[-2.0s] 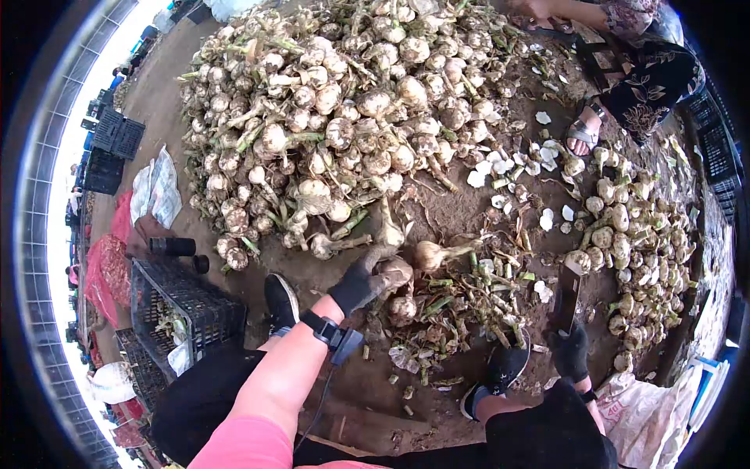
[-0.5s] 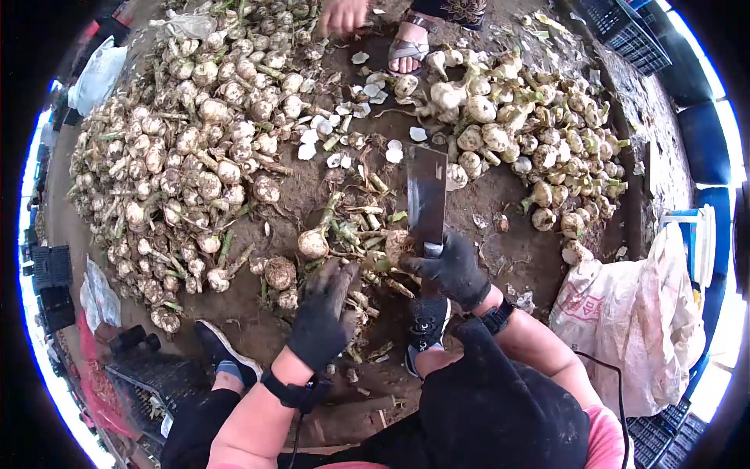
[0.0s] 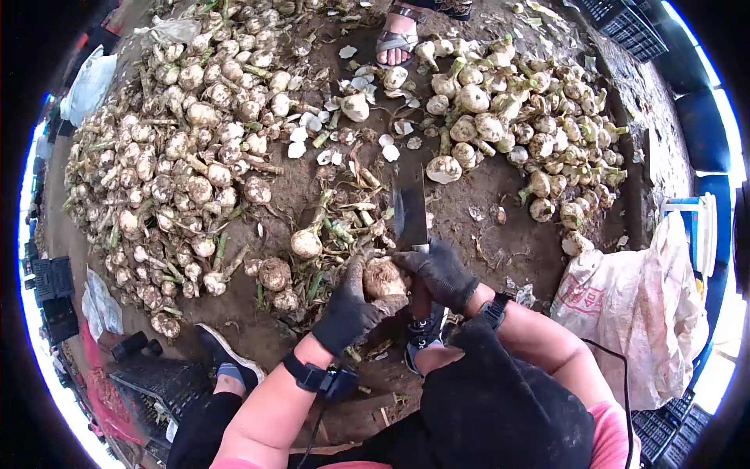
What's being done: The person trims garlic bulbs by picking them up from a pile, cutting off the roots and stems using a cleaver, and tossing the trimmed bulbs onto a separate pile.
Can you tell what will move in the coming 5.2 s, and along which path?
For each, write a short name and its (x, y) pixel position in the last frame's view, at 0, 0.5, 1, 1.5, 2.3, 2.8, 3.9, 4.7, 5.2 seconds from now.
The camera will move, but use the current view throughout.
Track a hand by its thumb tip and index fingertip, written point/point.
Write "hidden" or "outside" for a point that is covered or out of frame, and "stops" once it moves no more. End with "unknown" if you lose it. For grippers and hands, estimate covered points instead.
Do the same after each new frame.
cleaver: (409, 215) (390, 209) (354, 301) (350, 291) (360, 259) (346, 279) (363, 236) (355, 209) (352, 208)
large garlic bulb: (383, 279) (367, 278) (360, 274) (352, 270) (357, 268) (352, 268) (364, 246) (359, 232) (352, 225)
left hand: (402, 297)/(379, 247) (391, 298)/(383, 262) (373, 286)/(387, 270) (367, 305)/(373, 286) (365, 295)/(365, 271) (370, 298)/(365, 275) (368, 269)/(366, 243) (356, 251)/(336, 221) (347, 245)/(350, 225)
right hand: (400, 257)/(398, 251) (385, 259)/(382, 245) (405, 300)/(397, 276) (393, 300)/(389, 274) (397, 279)/(396, 262) (398, 292)/(397, 272) (393, 259)/(393, 245) (379, 234)/(380, 226) (374, 238)/(379, 227)

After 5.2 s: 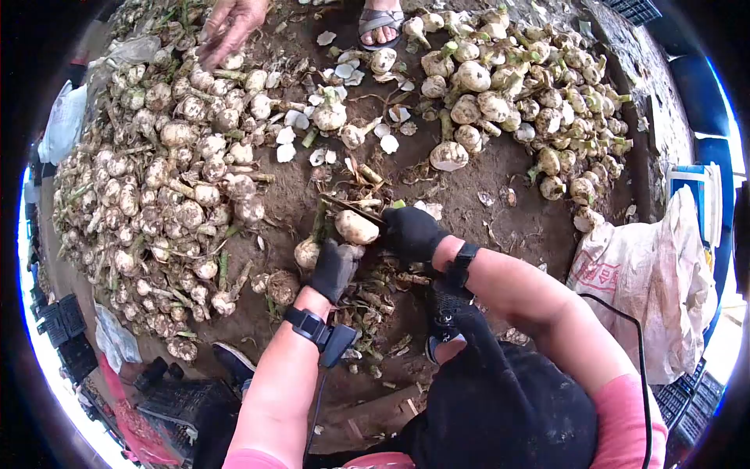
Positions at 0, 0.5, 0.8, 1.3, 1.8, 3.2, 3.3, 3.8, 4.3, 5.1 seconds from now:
cleaver: (355, 210) (385, 203) (407, 221) (421, 236) (616, 134) (363, 295) (371, 257) (399, 245) (438, 215) (386, 216)
large garlic bulb: (357, 226) (377, 274) (373, 271) (366, 303) (558, 126) hidden hidden hidden hidden hidden
white garlic bulb: (308, 253) (308, 253) (308, 253) (308, 253) (309, 252) (360, 270) (367, 301) (378, 277) (371, 279) hidden
large muddy garlic bulb: (282, 287) (282, 287) (282, 287) (282, 287) (282, 287) (282, 287) (282, 287) (282, 287) (282, 287) (322, 275)
left hand: (355, 249)/(355, 226) (367, 278)/(355, 243) (387, 290)/(372, 243) (369, 311)/(373, 288) (319, 270)/(323, 240) (376, 294)/(383, 273) (384, 317)/(385, 291) (385, 301)/(372, 252) (383, 300)/(368, 253) (322, 293)/(308, 257)
right hand: (383, 239)/(386, 226) (386, 263)/(383, 244) (398, 272)/(391, 245) (449, 264)/(443, 252) (569, 155)/(568, 147) (412, 286)/(403, 272) (431, 260)/(427, 250) (409, 268)/(404, 253) (427, 275)/(418, 251) (394, 266)/(391, 245)

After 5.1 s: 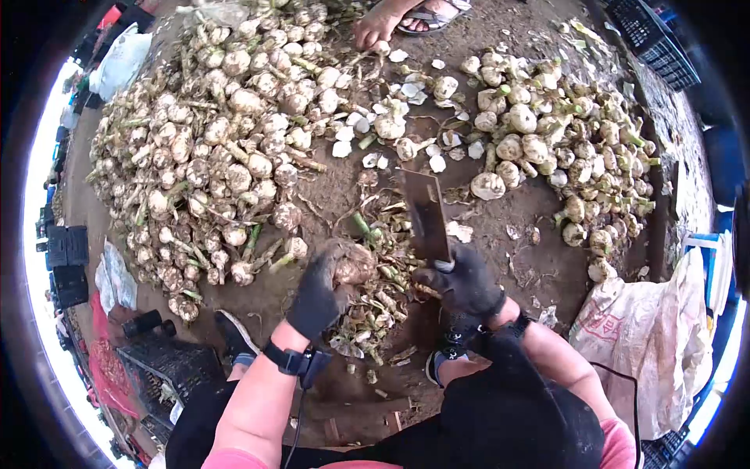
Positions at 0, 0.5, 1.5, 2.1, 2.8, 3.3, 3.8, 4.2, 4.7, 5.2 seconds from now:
cleaver: (428, 220) (426, 222) (464, 228) (393, 299) (466, 222) (419, 226) (476, 247) (588, 186) (443, 213) (393, 280)
large muddy garlic bulb: (352, 265) (398, 269) (403, 282) (392, 266) (424, 272) (411, 295) (437, 282) hidden hidden hidden
small garlic bulb: (295, 249) (295, 249) (295, 249) (295, 249) (295, 249) (295, 249) (295, 249) (304, 229) (407, 265) (398, 262)
left hand: (348, 281)/(344, 244) (415, 287)/(409, 255) (415, 293)/(421, 275) (385, 290)/(397, 272) (433, 299)/(433, 267) (420, 314)/(425, 268) (438, 308)/(426, 247) (317, 260)/(322, 242) (403, 286)/(400, 251) (407, 284)/(409, 266)
right hand: (426, 265)/(426, 247) (429, 273)/(430, 255) (457, 273)/(455, 260) (447, 306)/(442, 286) (447, 278)/(440, 262) (452, 259)/(455, 245) (445, 299)/(444, 259) (557, 213)/(559, 201) (422, 271)/(420, 254) (441, 285)/(440, 272)

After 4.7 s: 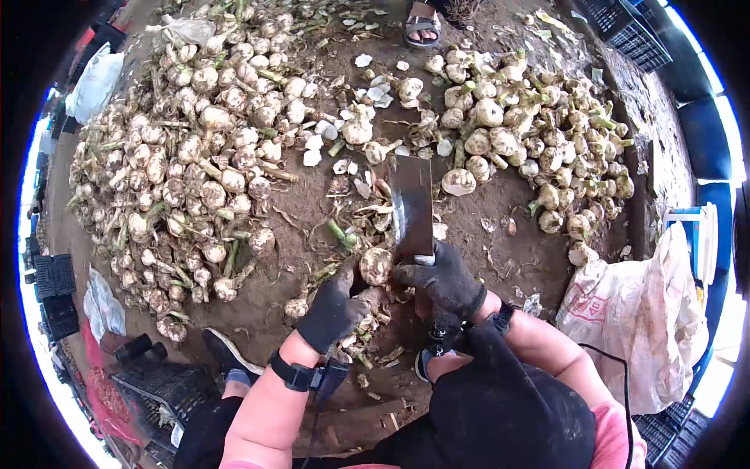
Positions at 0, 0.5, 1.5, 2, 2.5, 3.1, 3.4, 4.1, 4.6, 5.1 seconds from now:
cleaver: (412, 212) (370, 283) (407, 242) (430, 237) (522, 172) (349, 293) (353, 287) (428, 226) (404, 233) (435, 233)
small garlic bulb: (376, 266) (371, 266) (391, 281) (398, 279) hidden hidden hidden hidden hidden hidden
muddy garlic bulb: (262, 242) (262, 242) (262, 242) (262, 242) (262, 239) (367, 265) (368, 265) (368, 282) (378, 283) (384, 277)
left hand: (380, 287)/(375, 253) (386, 285)/(387, 268) (386, 302)/(397, 259) (398, 300)/(394, 243) (254, 258)/(247, 223) (360, 280)/(375, 271) (381, 291)/(391, 275) (387, 300)/(385, 271) (392, 292)/(383, 256) (397, 301)/(385, 248)
right hand: (397, 272)/(394, 255) (418, 283)/(416, 271) (407, 281)/(408, 271) (414, 280)/(410, 257) (506, 208)/(504, 198) (405, 291)/(401, 275) (412, 293)/(406, 271) (449, 258)/(449, 250) (409, 280)/(404, 266) (423, 289)/(414, 265)

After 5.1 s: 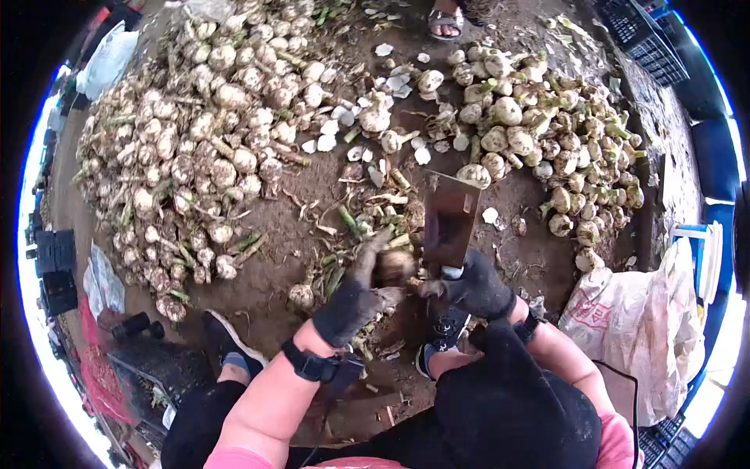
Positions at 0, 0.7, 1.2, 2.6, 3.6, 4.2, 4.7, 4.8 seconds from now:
cleaver: (450, 225) (426, 216) (412, 211) (424, 219) (583, 157) (435, 199) (622, 186) (589, 198)
small muddy garlic bulb: (301, 295) (327, 284) (381, 268) (405, 275) (542, 197) hidden hidden hidden
knobbly white garlic bulb: (374, 118) (374, 118) (374, 118) (374, 118) (374, 118) (374, 118) (359, 105) (343, 116)
left hand: (407, 292)/(398, 237) (331, 290)/(329, 266) (400, 284)/(396, 254) (414, 298)/(416, 258) (406, 276)/(405, 242) (389, 148)/(389, 129) (353, 134)/(367, 103) (347, 129)/(354, 103)
right hand: (435, 281)/(427, 256) (423, 259)/(427, 240) (401, 263)/(398, 253) (420, 272)/(417, 254) (552, 195)/(549, 184) (433, 235)/(433, 222) (591, 198)/(591, 196) (557, 215)/(559, 211)

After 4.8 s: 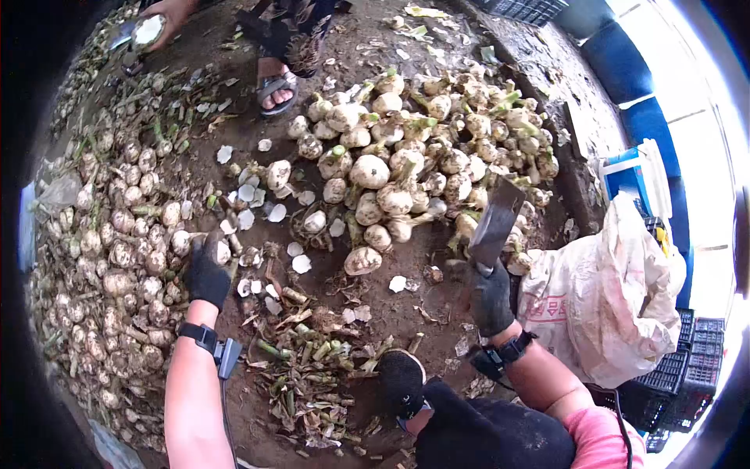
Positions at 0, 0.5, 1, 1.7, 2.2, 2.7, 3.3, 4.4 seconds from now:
cleaver: (496, 225) (344, 296) (315, 377) (319, 351) (352, 336) (341, 343) (283, 356) (300, 332)
knobbly white garlic bulb: (217, 250) (431, 212) hidden hidden hidden hidden hidden hidden
garlic bulb with green stem: hidden hidden hidden hidden hidden (212, 370) (289, 392) (207, 468)
left hand: (227, 260)/(220, 232) (279, 307)/(266, 283) (156, 408)/(142, 397) (198, 368)/(183, 360) (179, 405)/(164, 394) (222, 375)/(196, 368) (299, 407)/(291, 387) (209, 466)/(191, 457)
right hand: (465, 262)/(466, 255) (359, 333)/(353, 309) (343, 398)/(323, 378) (343, 385)/(339, 371) (375, 367)/(364, 351) (366, 368)/(355, 355) (302, 408)/(297, 387) (329, 380)/(316, 366)

